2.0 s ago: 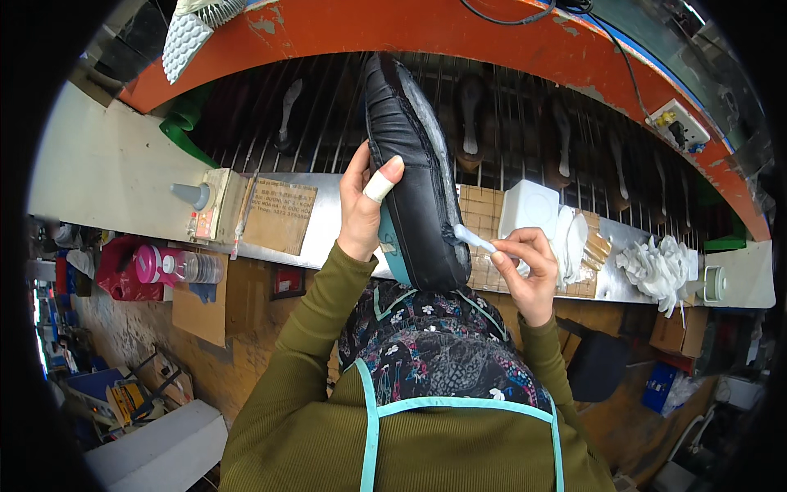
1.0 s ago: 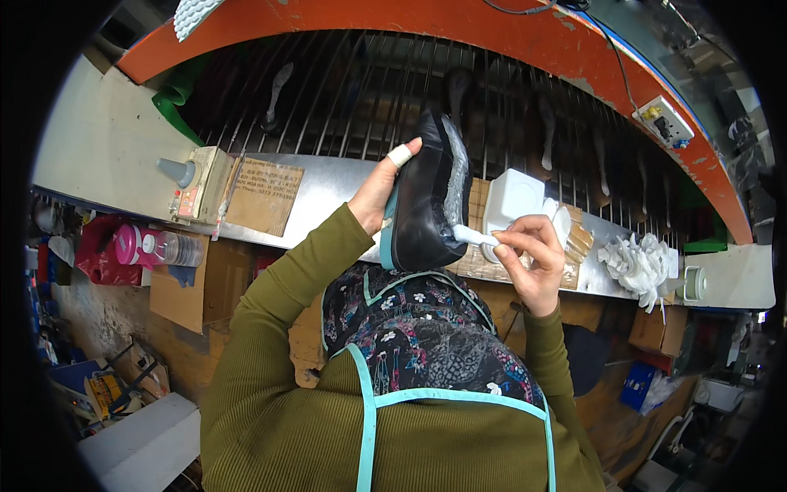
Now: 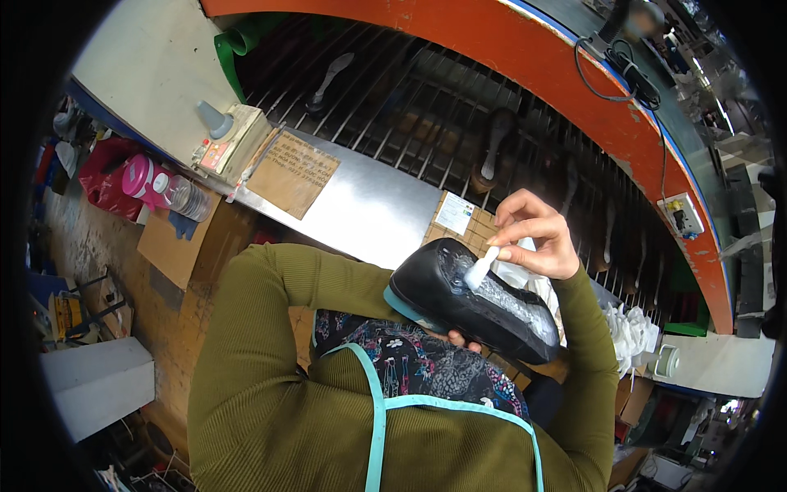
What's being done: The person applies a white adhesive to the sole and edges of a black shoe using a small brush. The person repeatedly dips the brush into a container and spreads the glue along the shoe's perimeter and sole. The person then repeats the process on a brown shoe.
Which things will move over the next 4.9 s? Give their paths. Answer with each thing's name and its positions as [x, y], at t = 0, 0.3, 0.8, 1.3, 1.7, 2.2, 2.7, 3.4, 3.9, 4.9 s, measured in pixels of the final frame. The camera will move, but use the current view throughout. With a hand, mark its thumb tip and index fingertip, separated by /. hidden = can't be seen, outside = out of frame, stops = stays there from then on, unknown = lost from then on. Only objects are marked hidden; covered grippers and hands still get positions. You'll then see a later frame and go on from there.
black leather shoe: [473, 301] [470, 309] [477, 319] [467, 227] [459, 230] [525, 273] [469, 209] [409, 126] [405, 106] [405, 106]
small white glue brush: [484, 264] [479, 272] [484, 294] [514, 303] [507, 297] [555, 229] [510, 208] [489, 217] [502, 248] [523, 303]
brown suede shoe: [493, 150] [493, 150] [493, 150] [493, 150] [493, 150] [493, 150] [493, 150] [493, 150] [483, 163] [458, 265]
left hand: [477, 294]/[499, 322] [471, 292]/[490, 329] [460, 272]/[472, 328] [400, 169]/[441, 189] [396, 181]/[434, 193] [462, 214]/[489, 225] [416, 172]/[457, 183] [382, 127]/[401, 135] [376, 179]/[387, 181] [405, 283]/[441, 239]
right hand: [496, 259]/[491, 243] [494, 266]/[487, 248] [502, 290]/[498, 275] [520, 317]/[521, 317] [514, 308]/[516, 308] [561, 256]/[568, 249] [527, 233]/[534, 222] [488, 231]/[484, 230] [456, 174]/[489, 173] [524, 311]/[524, 313]

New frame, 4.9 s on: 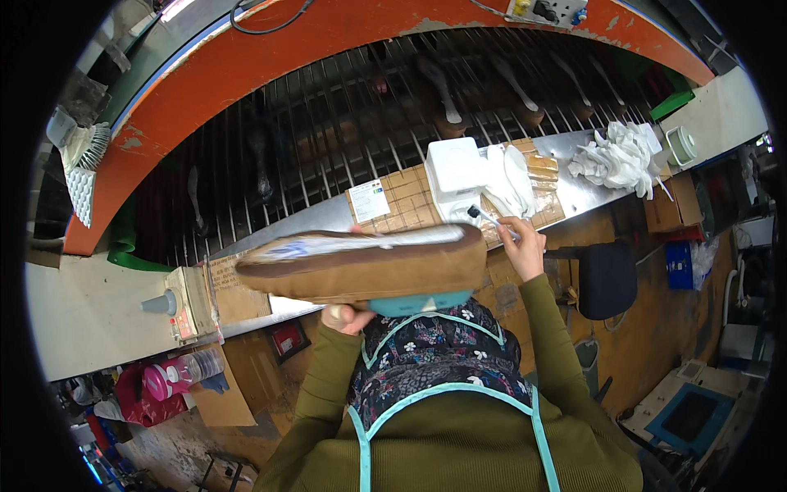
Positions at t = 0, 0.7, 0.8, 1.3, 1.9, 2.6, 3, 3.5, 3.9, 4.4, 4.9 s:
small white glue brush: [491, 220] [482, 222] [485, 226] [498, 186] [448, 129] [455, 138] [459, 191] [466, 184] [483, 251] [453, 220] [444, 248]
brown suede shoe: [366, 266] [248, 245] [262, 253] [407, 211] [405, 237] [405, 248] [400, 230] [397, 215] [379, 206] [374, 216] [356, 236]
left hand: [339, 317]/[354, 246] [237, 300]/[236, 228] [231, 266]/[268, 220] [387, 203]/[373, 190] [414, 227]/[408, 228] [410, 232]/[410, 238] [402, 222]/[400, 218] [396, 211]/[384, 205] [392, 199]/[382, 202] [391, 210]/[383, 210] [375, 219]/[364, 212]
right hand: [498, 227]/[500, 227] [493, 224]/[495, 228] [494, 226]/[491, 233] [523, 206]/[533, 191] [479, 146]/[477, 127] [483, 147]/[484, 131] [491, 196]/[489, 182] [494, 202]/[494, 185] [501, 263]/[495, 249] [479, 234]/[479, 218] [468, 250]/[465, 237]

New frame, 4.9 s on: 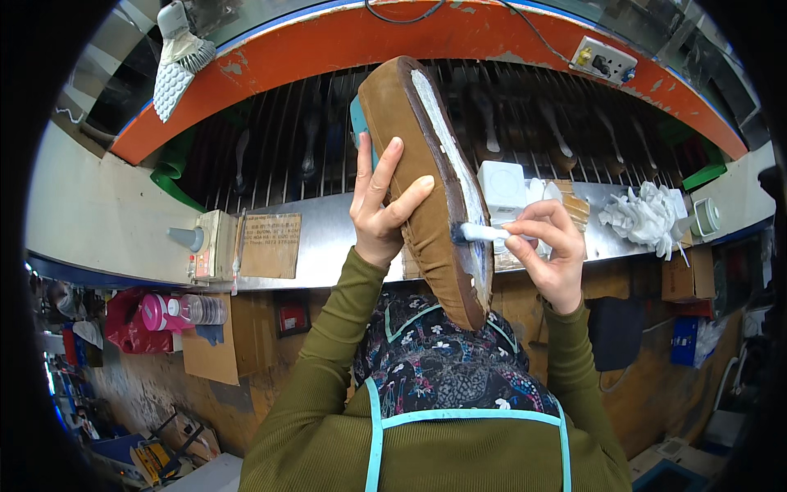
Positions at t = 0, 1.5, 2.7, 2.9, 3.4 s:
small white glue brush: [487, 232] [480, 213] [501, 202] [502, 210] [506, 216]
brown suede shoe: [427, 192] [435, 216] [457, 207] [455, 206] [452, 202]
left hand: [433, 197]/[432, 182] [416, 214]/[428, 178] [448, 210]/[442, 162] [446, 207]/[440, 157] [440, 206]/[436, 159]
right hand: [506, 239]/[506, 226] [499, 229]/[499, 219] [517, 215]/[515, 204] [517, 214]/[515, 203] [519, 225]/[518, 214]

